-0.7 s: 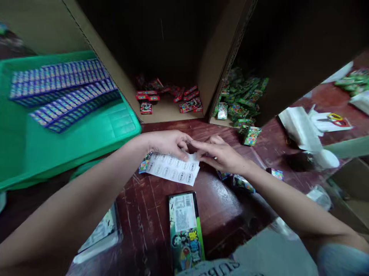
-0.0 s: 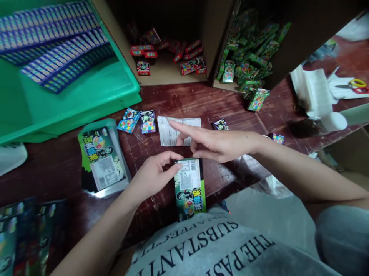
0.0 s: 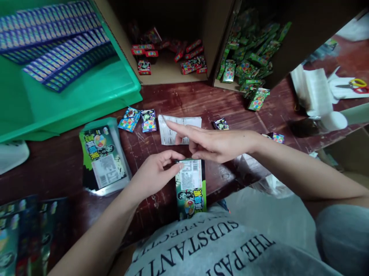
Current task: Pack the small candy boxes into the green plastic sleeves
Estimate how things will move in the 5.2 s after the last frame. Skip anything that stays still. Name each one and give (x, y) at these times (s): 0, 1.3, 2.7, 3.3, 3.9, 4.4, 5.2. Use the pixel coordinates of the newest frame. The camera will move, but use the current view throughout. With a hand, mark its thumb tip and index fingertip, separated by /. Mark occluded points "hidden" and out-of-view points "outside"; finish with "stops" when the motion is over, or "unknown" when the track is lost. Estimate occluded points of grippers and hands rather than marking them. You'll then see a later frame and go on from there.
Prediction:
green plastic sleeve: (191, 189) (142, 206) (148, 269) outside outside outside outside
green plastic sleeve: (105, 156) (105, 156) (105, 156) (105, 156) (105, 156) (93, 167) (113, 254)
left hand: (183, 166)/(185, 161) (116, 207)/(106, 191) (146, 220)/(151, 209) outside (49, 260)/outside (51, 247)/(26, 215) (126, 218)/(136, 218)
right hand: (198, 157)/(166, 126) (214, 184)/(217, 154) (157, 212)/(158, 200) outside outside/(1, 222) (120, 195)/(117, 191) (128, 210)/(133, 208)

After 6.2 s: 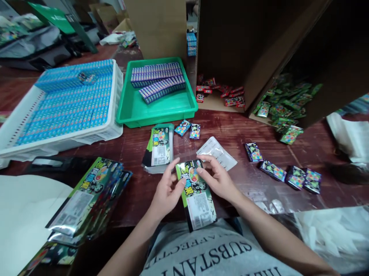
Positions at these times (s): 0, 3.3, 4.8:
green plastic sleeve: (196, 194) (159, 168) (159, 168)
stack of blue candy boxes: hidden (121, 91) (175, 125)
blue candy box: (183, 127) (183, 127) (191, 115)
left hand: (184, 178)/(177, 159) (134, 120)/(140, 102) (154, 82)/(136, 82)
right hand: (200, 170)/(198, 158) (170, 141)/(175, 131) (189, 116)/(187, 95)

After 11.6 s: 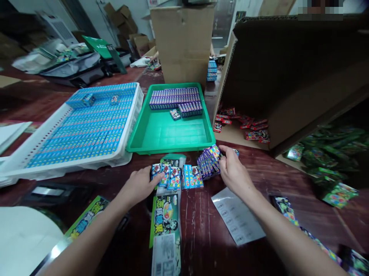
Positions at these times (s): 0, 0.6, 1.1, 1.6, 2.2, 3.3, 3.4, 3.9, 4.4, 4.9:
stack of blue candy boxes: (176, 176) (186, 175) (195, 173) (199, 171) (197, 170) (197, 163) stops
stack of purple candy boxes: (209, 163) (211, 162) (211, 160) (211, 159) (214, 158) (218, 153) (218, 151) (213, 154) (224, 156) (257, 175)
left hand: (162, 173)/(154, 171) (182, 189)/(176, 158) (201, 186)/(198, 156) (203, 181)/(198, 150) (201, 176)/(196, 158) (205, 178)/(200, 150) (203, 173)/(197, 147) (220, 194)/(215, 182) (228, 182)/(217, 169) (249, 188)/(242, 172)
right hand: (223, 158)/(220, 148) (223, 157)/(215, 142) (218, 153)/(212, 143) (218, 169)/(209, 141) (219, 154)/(214, 140) (212, 171)/(214, 137) (212, 161)/(215, 136) (213, 163)/(218, 134) (229, 166)/(231, 139) (258, 157)/(250, 167)

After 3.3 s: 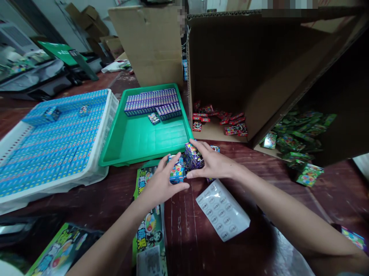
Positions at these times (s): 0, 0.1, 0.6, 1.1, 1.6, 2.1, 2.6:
stack of purple candy boxes: (194, 156) (194, 154) (191, 157) (203, 157) (231, 173) (227, 192) (207, 164)
left hand: (185, 184)/(178, 155) (182, 179)/(174, 152) (197, 198)/(193, 186) (209, 183)/(198, 170) (222, 188)/(214, 174) (236, 209)/(216, 171) (213, 162)/(200, 156)
right hand: (189, 175)/(189, 140) (188, 166)/(191, 138) (192, 166)/(194, 136) (208, 167)/(209, 139) (233, 154)/(228, 164) (210, 150)/(214, 176) (211, 141)/(199, 162)

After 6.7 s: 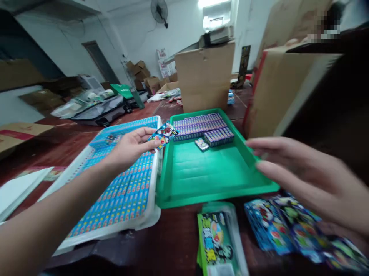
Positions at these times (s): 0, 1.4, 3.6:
stack of blue candy boxes: (267, 225) (316, 230) (284, 258)
stack of purple candy boxes: (300, 222) (337, 223) (314, 246)
left hand: (162, 142)/(161, 135) (309, 242)/(303, 188) (157, 172)/(178, 157)
right hand: (258, 164)/(246, 146) (329, 260)/(300, 173) (269, 263)/(264, 188)

